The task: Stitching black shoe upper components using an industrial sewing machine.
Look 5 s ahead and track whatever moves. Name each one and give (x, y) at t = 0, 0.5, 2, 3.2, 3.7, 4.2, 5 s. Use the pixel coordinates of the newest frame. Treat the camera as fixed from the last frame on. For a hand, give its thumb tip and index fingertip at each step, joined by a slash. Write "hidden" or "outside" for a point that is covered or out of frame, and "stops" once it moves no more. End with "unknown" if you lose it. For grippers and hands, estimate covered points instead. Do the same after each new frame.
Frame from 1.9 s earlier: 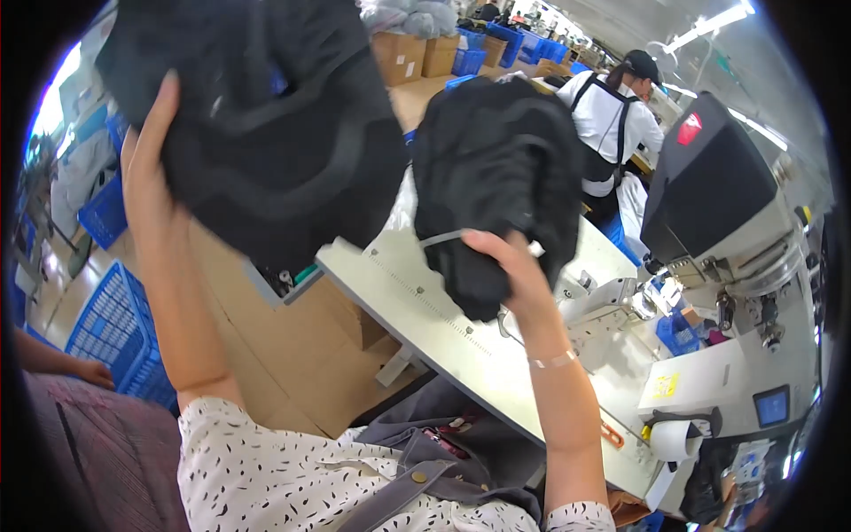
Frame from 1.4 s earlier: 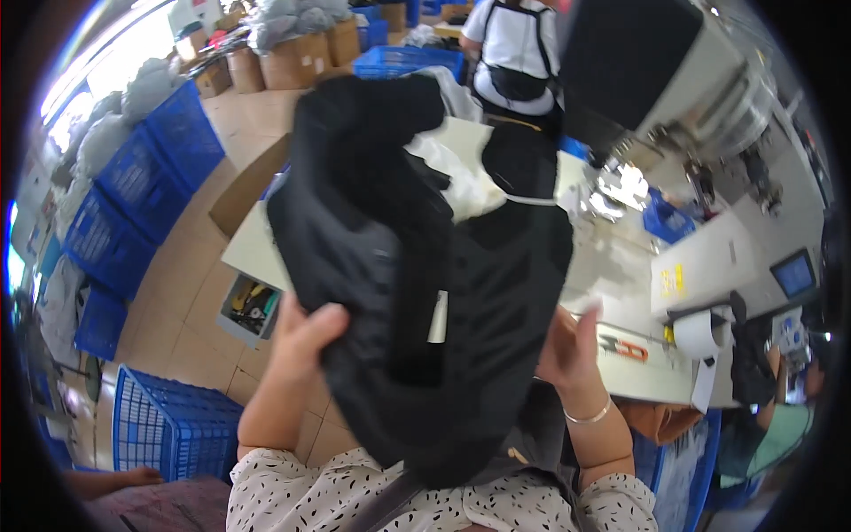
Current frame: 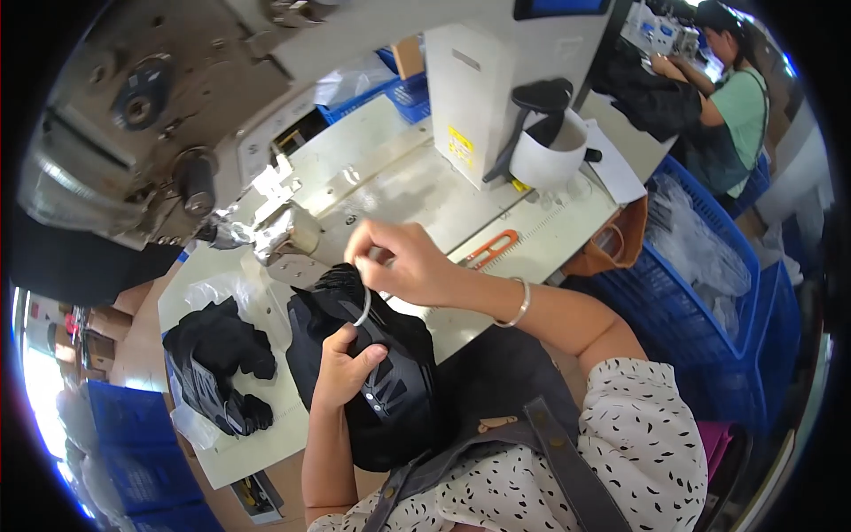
large stack of black shoe uppers: (366, 372) (389, 364) (360, 349) (355, 342) (344, 347) hidden hidden
tied bundle of black shoe pieces: (217, 362) (217, 362) (217, 362) (212, 378) (197, 390) (193, 382) (193, 382)
black shoe upper: hidden hidden (388, 357) (399, 331) (389, 346) (354, 337) (319, 302)
left hand: (383, 351)/(372, 342) (421, 364)/(386, 359) (354, 365)/(295, 359) (254, 347)/(223, 338) (233, 386)/(207, 365) (292, 343)/(323, 320) (267, 298)/(283, 277)
right hand: (359, 271)/(356, 264) (361, 223)/(361, 219) (406, 290)/(416, 241) (421, 264)/(420, 251) (404, 303)/(402, 260) (389, 274)/(372, 256) (356, 256)/(346, 215)

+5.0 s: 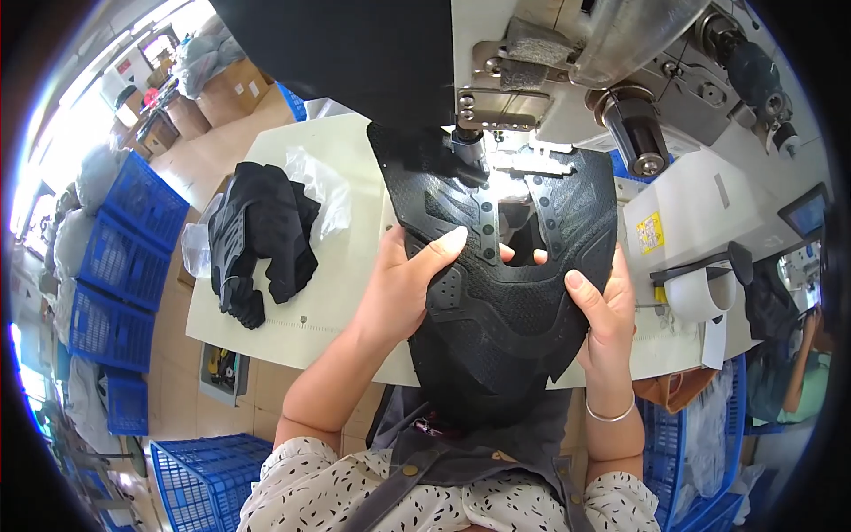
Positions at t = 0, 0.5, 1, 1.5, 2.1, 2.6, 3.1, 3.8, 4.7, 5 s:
black shoe upper: (508, 279) (509, 268) (515, 225) (515, 217) (506, 210) (500, 227) stops
left hand: (463, 235)/(488, 228) (462, 251)/(460, 292) (461, 192)/(463, 225) (457, 173)/(465, 175) (507, 289)/(505, 270) (473, 220)/(481, 220) (463, 206)/(472, 211) (456, 190)/(463, 194) (459, 177)/(469, 166) (502, 249)/(504, 270)
right hand: (576, 270)/(580, 225) (579, 287)/(577, 257) (575, 225)/(570, 208) (565, 219)/(560, 211) (528, 250)/(522, 266) (604, 235)/(603, 221) (588, 208)/(583, 186) (583, 199)/(575, 183) (581, 205)/(573, 184) (577, 222)/(571, 197)

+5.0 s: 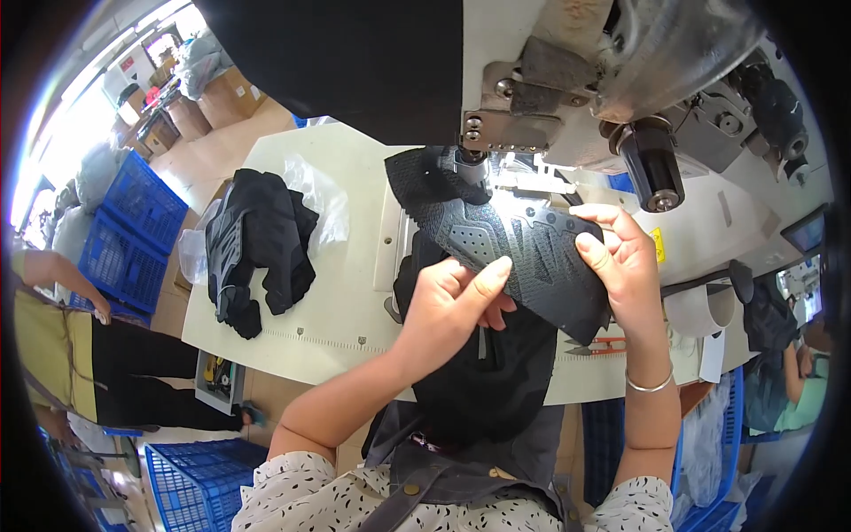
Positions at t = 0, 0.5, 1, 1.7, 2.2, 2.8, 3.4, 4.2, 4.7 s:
large stack of black shoe uppers: (485, 366) (485, 366) (485, 366) (485, 366) (485, 366) (485, 366) (481, 340) (483, 371) (484, 389)
black shoe upper: (505, 239) (495, 245) (491, 240) (473, 210) (464, 186) (343, 243) stops
black shoe upper: (485, 375) (485, 375) (485, 375) (485, 375) (485, 375) (485, 375) (486, 363) (479, 344) (502, 310)
left hand: (505, 267)/(506, 288) (521, 298)/(529, 313) (459, 289)/(470, 295) (434, 245)/(441, 261) (436, 201)/(444, 216) (319, 271)/(301, 267) (459, 353)/(415, 284) (446, 288)/(476, 277) (463, 252)/(495, 252)
right hand: (580, 240)/(575, 214) (563, 294)/(562, 256) (581, 305)/(576, 280) (598, 278)/(593, 259) (601, 232)/(592, 220) (538, 276)/(562, 254) (539, 311)/(566, 285) (576, 288)/(555, 261) (575, 308)/(571, 273)

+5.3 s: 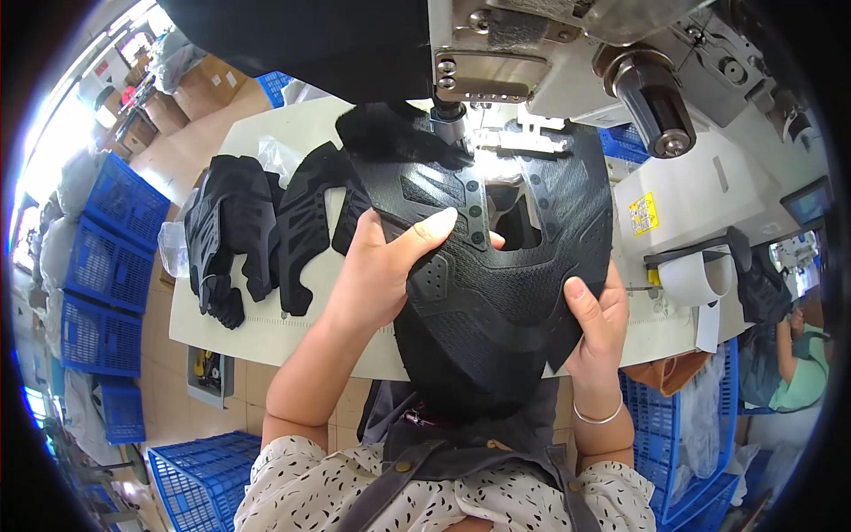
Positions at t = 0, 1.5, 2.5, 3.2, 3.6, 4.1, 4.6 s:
black shoe upper: (492, 259) (503, 224) (500, 225) (505, 195) (505, 201) (486, 208) (485, 214)
left hand: (450, 220)/(478, 221) (408, 232)/(409, 217) (458, 215)/(466, 249) (448, 149)/(460, 156) (439, 175)/(455, 180) (488, 220)/(494, 234) (469, 210)/(473, 219)
right hand: (575, 278)/(570, 238) (562, 250)/(558, 261) (583, 234)/(575, 207) (566, 195)/(560, 182) (537, 224)/(529, 218) (499, 306)/(493, 313) (587, 201)/(581, 178)

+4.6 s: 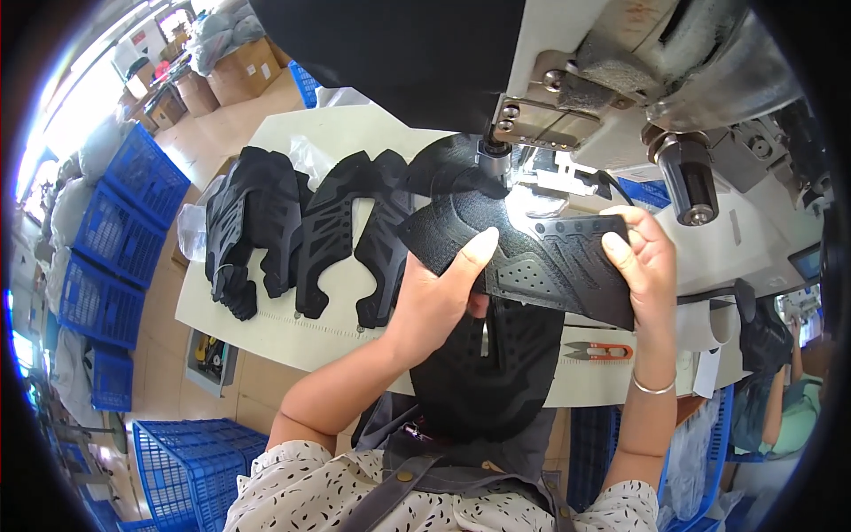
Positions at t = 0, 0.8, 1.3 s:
left hand: (497, 239)/(498, 248) (500, 225)/(496, 227) (498, 216)/(493, 218)
right hand: (606, 241)/(603, 218) (612, 225)/(606, 198) (608, 225)/(603, 198)

